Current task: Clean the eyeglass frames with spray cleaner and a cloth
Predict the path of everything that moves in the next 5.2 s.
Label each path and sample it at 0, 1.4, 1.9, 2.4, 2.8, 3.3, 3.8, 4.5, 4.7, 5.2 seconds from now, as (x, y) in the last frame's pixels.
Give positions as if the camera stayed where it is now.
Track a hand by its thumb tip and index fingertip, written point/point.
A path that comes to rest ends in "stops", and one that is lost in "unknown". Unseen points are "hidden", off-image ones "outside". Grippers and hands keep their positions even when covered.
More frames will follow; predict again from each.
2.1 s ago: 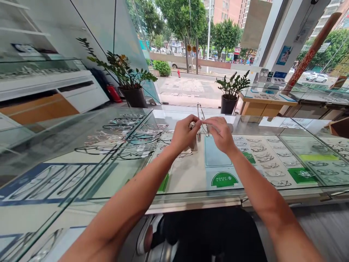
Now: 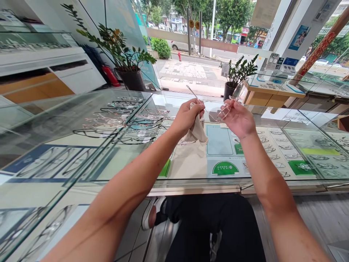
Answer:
thin metal-framed eyeglasses: (219, 111) (244, 106) (236, 107) (224, 108) (218, 112) (216, 114) (211, 114) (215, 114) (213, 115) (207, 126)
beige cleaning cloth: (196, 130) (217, 147) stops
left hand: (205, 105)/(201, 110) (198, 111)/(183, 112) (204, 125)/(201, 119) (202, 98)/(202, 117) (210, 108)/(204, 125) (206, 104)/(205, 121) (205, 104)/(204, 118) (207, 122)/(206, 120) (205, 123)/(205, 119) (200, 125)/(202, 116)
right hand: (233, 98)/(224, 105) (251, 98)/(244, 103) (246, 97)/(241, 100) (225, 103)/(224, 104) (220, 106)/(219, 108) (218, 109)/(216, 111) (211, 117)/(212, 119) (218, 110)/(219, 113) (214, 113)/(214, 117) (203, 127)/(207, 129)

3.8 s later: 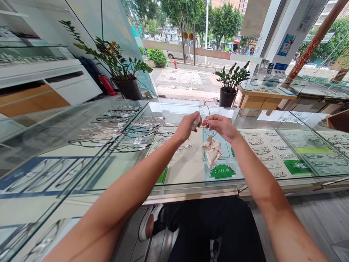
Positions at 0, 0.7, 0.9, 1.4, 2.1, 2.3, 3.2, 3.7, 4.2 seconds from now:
thin metal-framed eyeglasses: (205, 119) (210, 119) (207, 120) (202, 131) (204, 130) (208, 132) stops
left hand: (199, 110)/(199, 123) (203, 127)/(201, 125) (201, 128)/(200, 124) (196, 130)/(197, 121) (194, 118)/(192, 116) (203, 127)/(201, 125) (207, 151)/(206, 146) (212, 156)/(209, 150) (207, 147)/(203, 144)
right hand: (205, 121)/(206, 123) (212, 114)/(213, 118) (208, 118)/(209, 122) (199, 132)/(203, 134) (201, 129)/(204, 132) (203, 127)/(206, 130) stops

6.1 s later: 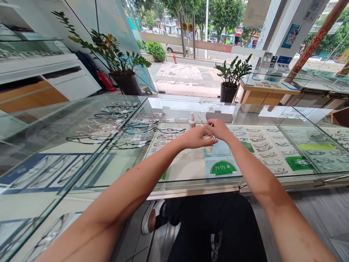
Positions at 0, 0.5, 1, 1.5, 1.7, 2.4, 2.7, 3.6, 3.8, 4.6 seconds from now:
thin metal-framed eyeglasses: (207, 127) (207, 123) (209, 119) (210, 117) (210, 117) (209, 117) (209, 116) (207, 112) (210, 111) (214, 108)
beige cleaning cloth: (208, 144) (209, 132) (209, 124) (210, 125) (209, 126) (208, 129) (207, 133) (198, 119) (202, 121) (204, 112)
left hand: (217, 141)/(206, 145) (208, 125)/(206, 129) (214, 123)/(201, 120) (214, 122)/(205, 121) (215, 122)/(203, 124) (216, 122)/(204, 125) (216, 125)/(205, 127) (197, 107)/(189, 110) (202, 108)/(194, 111) (202, 104)/(195, 110)
right hand: (206, 126)/(208, 130) (207, 125)/(212, 127) (209, 121)/(212, 122) (210, 120)/(213, 123) (210, 120)/(211, 122) (211, 122)/(211, 124) (208, 130)/(209, 130) (212, 109)/(211, 116) (213, 107)/(213, 114) (218, 101)/(215, 108)

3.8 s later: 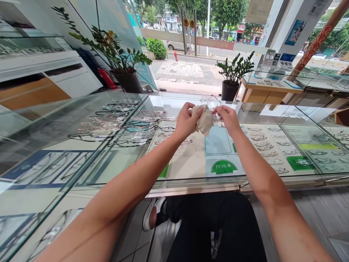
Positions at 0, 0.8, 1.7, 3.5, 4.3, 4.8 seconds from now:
thin metal-framed eyeglasses: (211, 110) (216, 107) (210, 105) (211, 107) (211, 103) (224, 59)
beige cleaning cloth: (203, 119) (206, 111) (211, 126) (208, 123) (206, 121) (216, 87)
left hand: (203, 107)/(195, 110) (204, 103)/(196, 108) (217, 118)/(212, 119) (215, 114)/(209, 117) (213, 112)/(205, 116) (232, 71)/(219, 80)
right hand: (215, 105)/(214, 113) (220, 99)/(217, 107) (212, 102)/(210, 110) unknown

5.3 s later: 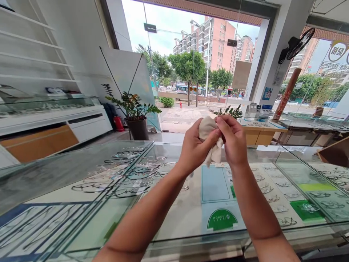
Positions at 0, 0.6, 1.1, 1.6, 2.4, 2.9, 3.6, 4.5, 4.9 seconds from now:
thin metal-framed eyeglasses: (216, 122) (219, 127) (224, 129) (217, 133) (212, 137) (207, 137) (204, 130) (212, 116) (210, 120)
beige cleaning cloth: (210, 138) (213, 140) (214, 138) (205, 132) (204, 127) (198, 132) (199, 127) (191, 120) (183, 129)
left hand: (225, 129)/(214, 131) (223, 134)/(216, 134) (210, 121)/(208, 136) (208, 126)/(209, 131) (211, 134)/(206, 118) (200, 118)/(197, 129) (199, 117)/(197, 128) (191, 110)/(190, 111) (201, 119)/(191, 123)
right hand: (217, 118)/(215, 123) (218, 121)/(217, 123) (224, 118)/(224, 124) (217, 131)/(217, 138) (212, 132)/(212, 137) (202, 140)/(201, 142) (206, 136)/(207, 140) (224, 120)/(226, 127) (221, 123)/(223, 130)

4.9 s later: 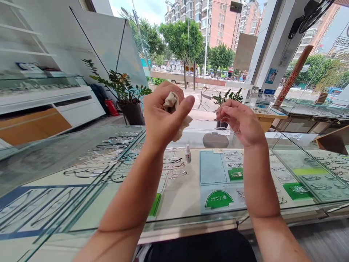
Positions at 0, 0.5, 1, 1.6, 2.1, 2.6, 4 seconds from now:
thin metal-framed eyeglasses: (208, 101) (207, 108) (207, 95) (208, 88) (207, 87) (207, 92) (209, 95)
beige cleaning cloth: (177, 111) (187, 114) (171, 109) (170, 109) (169, 108) (171, 106) (177, 106)
left hand: (197, 99)/(186, 105) (217, 124)/(205, 93) (198, 107)/(175, 74) (199, 99)/(179, 70) (196, 97)/(177, 69) (194, 102)/(184, 79) (201, 107)/(189, 86)
right hand: (221, 106)/(223, 113) (223, 109)/(222, 118) (216, 112)/(227, 89) (224, 105)/(235, 79) (226, 103)/(237, 82) (227, 106)/(235, 90) (224, 110)/(234, 99)

